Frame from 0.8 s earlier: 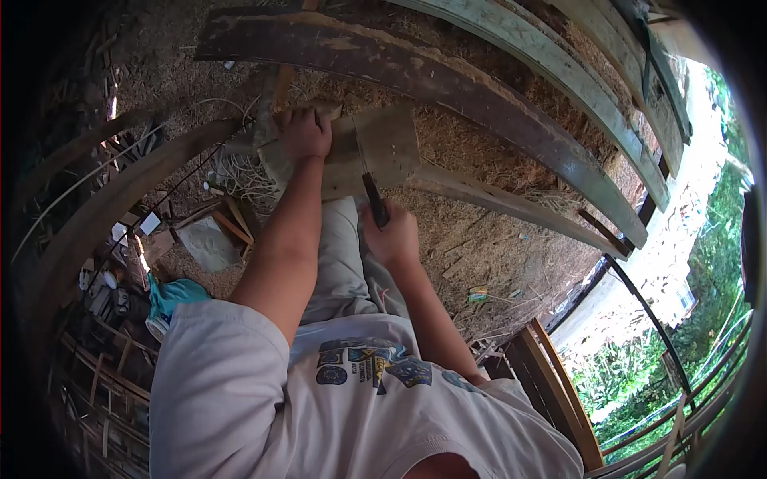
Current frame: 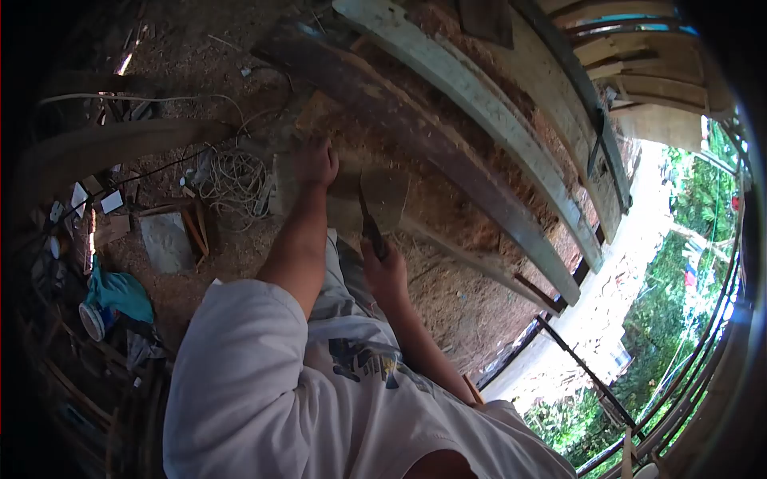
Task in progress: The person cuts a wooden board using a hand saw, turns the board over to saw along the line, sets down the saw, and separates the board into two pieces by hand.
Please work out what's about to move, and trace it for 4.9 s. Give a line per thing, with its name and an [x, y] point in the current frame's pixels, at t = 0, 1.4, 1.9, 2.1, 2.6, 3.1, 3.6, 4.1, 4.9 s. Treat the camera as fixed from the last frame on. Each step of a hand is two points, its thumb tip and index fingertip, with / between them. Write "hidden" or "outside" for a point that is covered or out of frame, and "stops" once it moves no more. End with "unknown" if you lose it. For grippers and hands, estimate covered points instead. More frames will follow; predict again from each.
flat rectangular wooden board: [342, 194] [342, 169] [255, 168] [261, 156] [275, 131] [267, 139] [311, 177] [403, 215] [405, 309]
hand saw with black handle: [367, 219] [464, 240] [395, 127] [395, 108] [392, 89] [424, 114] [389, 104] [382, 96] [382, 96]
left hand: [330, 144]/[326, 140] [326, 157]/[307, 156] [217, 173]/[209, 182] [221, 159]/[212, 169] [234, 125]/[223, 136] [227, 146]/[217, 154] [273, 201]/[260, 214] [352, 225]/[331, 235] [365, 322]/[358, 327]
right hand: [364, 239]/[369, 252] [447, 278]/[458, 287] [428, 142]/[420, 155] [425, 114]/[425, 129] [408, 100]/[419, 109] [424, 139]/[437, 140] [426, 143]/[420, 130] [450, 134]/[446, 115] [402, 233]/[408, 224]

